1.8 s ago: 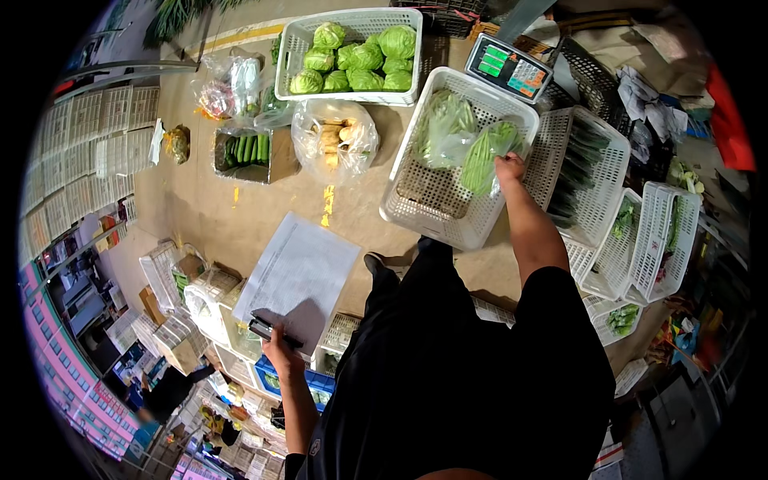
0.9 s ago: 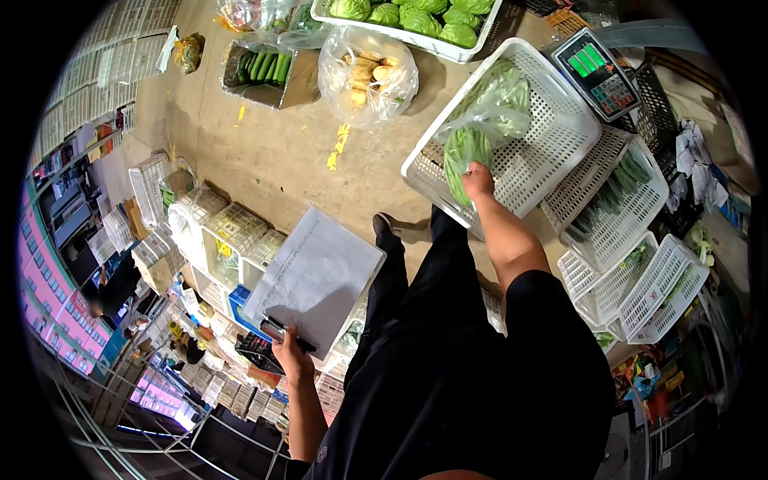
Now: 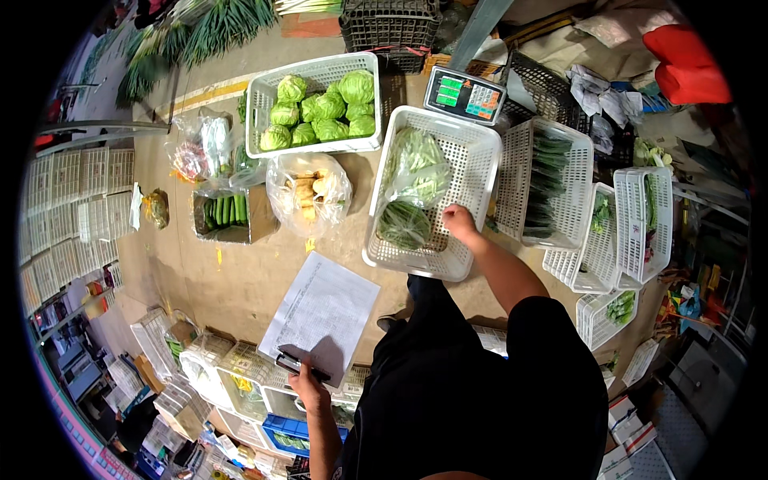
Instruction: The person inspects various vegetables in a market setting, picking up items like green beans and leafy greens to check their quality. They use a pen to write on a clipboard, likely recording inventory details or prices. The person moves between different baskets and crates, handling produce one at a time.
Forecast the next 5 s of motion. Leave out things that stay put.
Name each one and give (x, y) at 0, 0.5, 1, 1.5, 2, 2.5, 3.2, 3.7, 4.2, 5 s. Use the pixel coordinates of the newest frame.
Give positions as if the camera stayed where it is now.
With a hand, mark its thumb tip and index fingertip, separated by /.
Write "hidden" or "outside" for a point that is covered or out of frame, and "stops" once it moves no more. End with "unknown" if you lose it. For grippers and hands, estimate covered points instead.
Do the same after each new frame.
clipboard with paper form: (319, 318) (330, 310) (352, 343) (355, 254) (458, 149) (462, 148) (461, 145) (453, 145) (316, 203) (357, 249)
black pen: (305, 365) (312, 357) (336, 385) (326, 298) (427, 168) (427, 166) (426, 159) (424, 166) (290, 251) (334, 295)
small clear bag of green beans: (403, 224) (403, 224) (398, 223) (401, 219) (440, 238) (441, 230) (441, 224) (450, 222) (412, 217) (418, 209)
left hand: (307, 361)/(303, 356) (314, 351)/(309, 349) (339, 381)/(339, 382) (332, 294)/(326, 294) (437, 167)/(435, 164) (437, 163)/(432, 158) (433, 156)/(429, 154) (431, 165)/(428, 165) (296, 242)/(288, 240) (337, 289)/(337, 290)
right hand: (444, 215)/(442, 215) (459, 158)/(459, 157) (399, 240)/(404, 229) (409, 236)/(406, 232) (424, 260)/(428, 253) (428, 261)/(430, 254) (429, 259)/(432, 252) (428, 253)/(435, 248) (410, 242)/(412, 237) (350, 303)/(350, 284)

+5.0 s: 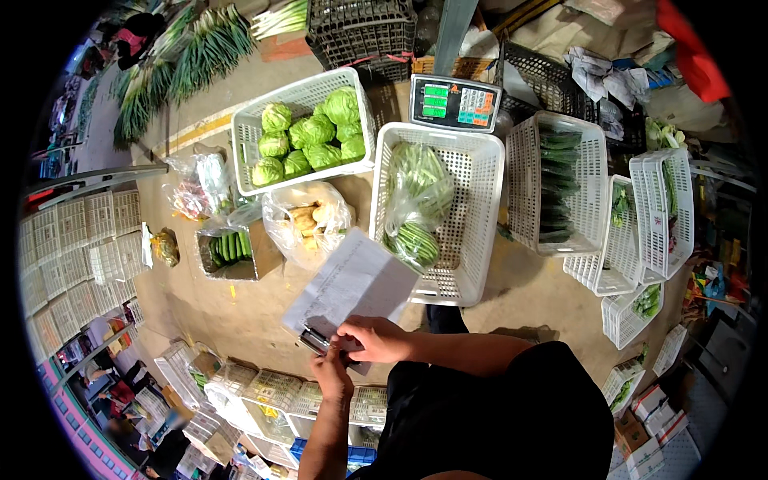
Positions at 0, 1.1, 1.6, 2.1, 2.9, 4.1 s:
clipboard with paper form: (352, 294) (296, 450) outside outside outside (322, 426)
black pen: (332, 346) outside outside outside outside (330, 467)
left hand: (335, 339)/(336, 340) (306, 466)/(301, 454) outside outside outside (330, 456)/(322, 446)
right hand: (348, 355)/(346, 336) outside outside outside outside (340, 471)/(318, 478)

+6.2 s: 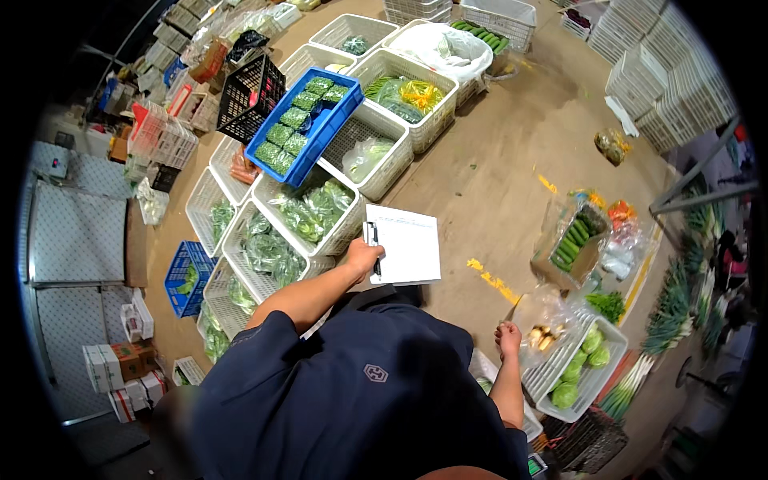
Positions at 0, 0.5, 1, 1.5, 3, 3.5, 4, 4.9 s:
clipboard with paper form: (402, 245) (393, 185) (377, 172) (411, 171) (394, 157) (420, 168) (425, 166) (421, 158)
black pen: (377, 250) (370, 202) (363, 194) (408, 195) (385, 172) (411, 186) (416, 189) (420, 184)
blue tray of packed green vegetables: (304, 125) (304, 125) (304, 125) (304, 125) (363, 46) (354, 44) stops
clear bag of dark green vegetables: (404, 109) (404, 109) (404, 109) (404, 109) (404, 109) (404, 109) (396, 118) (331, 94)
left hand: (382, 251)/(383, 246) (372, 200)/(373, 201) (366, 186)/(366, 190) (405, 187)/(407, 194) (384, 164)/(387, 175) (408, 178)/(412, 189) (414, 183)/(418, 189) (418, 178)/(421, 182)
right hand: (502, 326)/(501, 325) (519, 231)/(520, 234) (425, 119)/(427, 120) (363, 99)/(377, 106) (410, 35)/(414, 38) (383, 121)/(375, 118) (390, 104)/(391, 103) (318, 64)/(321, 65)

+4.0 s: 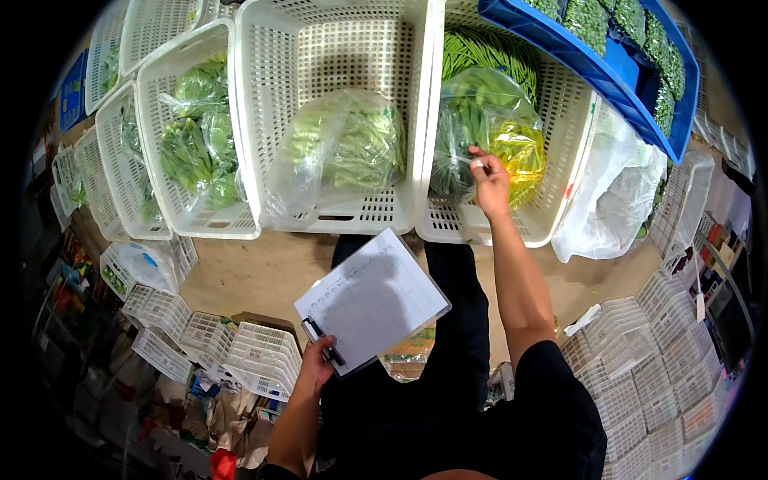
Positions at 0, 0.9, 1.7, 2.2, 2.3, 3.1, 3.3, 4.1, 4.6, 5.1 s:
clipboard with paper form: (373, 301) (379, 299) (375, 306) (385, 304) (385, 305) (372, 305) (381, 309) (390, 305) (384, 303) (366, 313)
black pen: (326, 342) (337, 339) (326, 342) (337, 339) (337, 339) (330, 338) (329, 340) (340, 336) (345, 329) (333, 334)
clear bag of dark green vegetables: (452, 166) (403, 105) (345, 46) stops
yellow bag of vegetables: (517, 160) (517, 160) (517, 160) (512, 161) (515, 168) (374, 122) (388, 117) stops
large clear bag of light green pods: (486, 102) (486, 102) (486, 102) (486, 102) (486, 102) (486, 102) (486, 102) (508, 143) (481, 144) (321, 76)
left hand: (330, 339)/(333, 328) (341, 335)/(345, 323) (333, 340)/(335, 325) (342, 337)/(345, 325) (344, 338)/(348, 325) (336, 334)/(336, 323) (337, 337)/(339, 325) (347, 334)/(350, 324) (352, 329)/(353, 321) (341, 332)/(342, 322)
right hand: (470, 161)/(473, 164) (443, 74)/(448, 86) (479, 155)/(499, 151) (524, 192)/(525, 188) (532, 202)/(533, 201) (381, 168)/(385, 165) (435, 162)/(446, 156) (550, 162)/(549, 158) (588, 271)/(592, 204) (336, 130)/(336, 119)

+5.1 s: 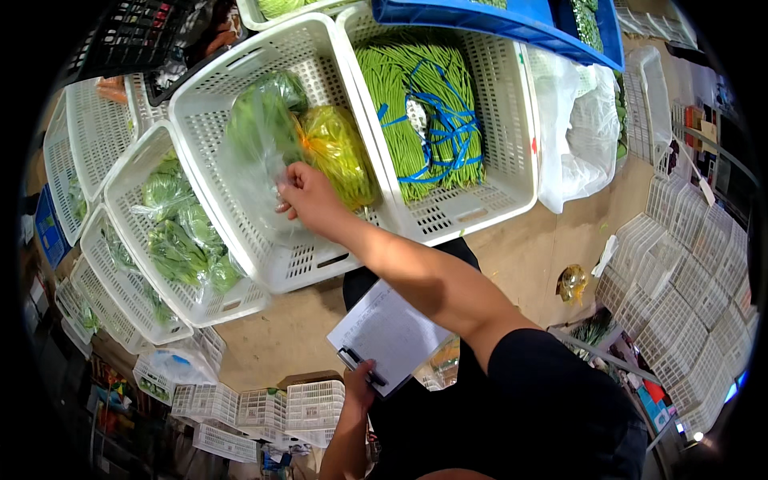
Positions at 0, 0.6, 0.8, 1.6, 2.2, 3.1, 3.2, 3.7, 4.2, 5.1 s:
clipboard with paper form: (389, 337) (407, 322) (408, 323) stops
loose blue straps: (449, 124) (449, 124) (449, 124) (449, 124) (429, 148) (454, 124) (461, 106) (448, 80) stops
right hand: (289, 190)/(286, 180) (430, 196)/(429, 191) (415, 182)/(416, 177) (440, 156)/(464, 138) (421, 184)/(421, 177) (483, 129)/(483, 132) (490, 110)/(495, 108) (415, 192)/(414, 181) (410, 184)/(410, 178) (397, 118)/(391, 128)

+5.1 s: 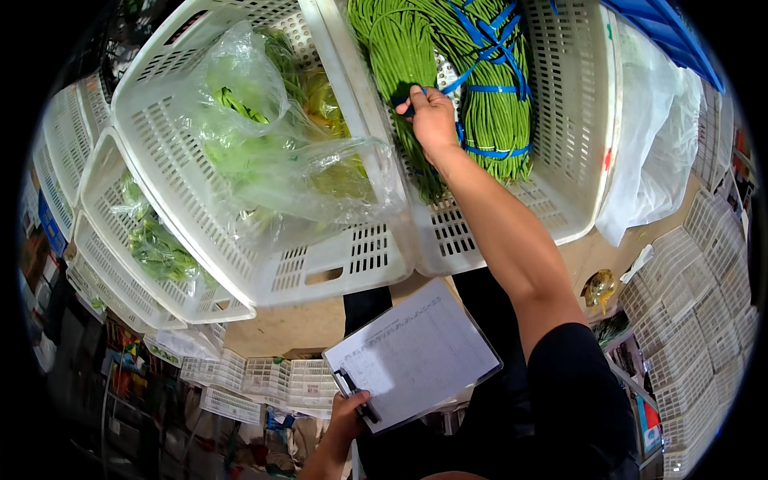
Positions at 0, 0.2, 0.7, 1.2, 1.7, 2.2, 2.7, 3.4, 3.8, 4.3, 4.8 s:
tied bundle of long beans: (406, 90) (426, 88) (437, 91) (435, 99) (439, 86) (438, 87) (436, 81) (440, 81) (441, 90) (427, 98) (428, 92)
right hand: (414, 87)/(406, 102) (439, 99)/(433, 120) (511, 65)/(503, 75) (549, 75)/(561, 97) (551, 72)/(542, 78) (447, 91)/(454, 91) (434, 82)/(447, 81) (443, 92)/(459, 91) (497, 185)/(499, 177) (502, 95)/(499, 94) (418, 149)/(419, 141)

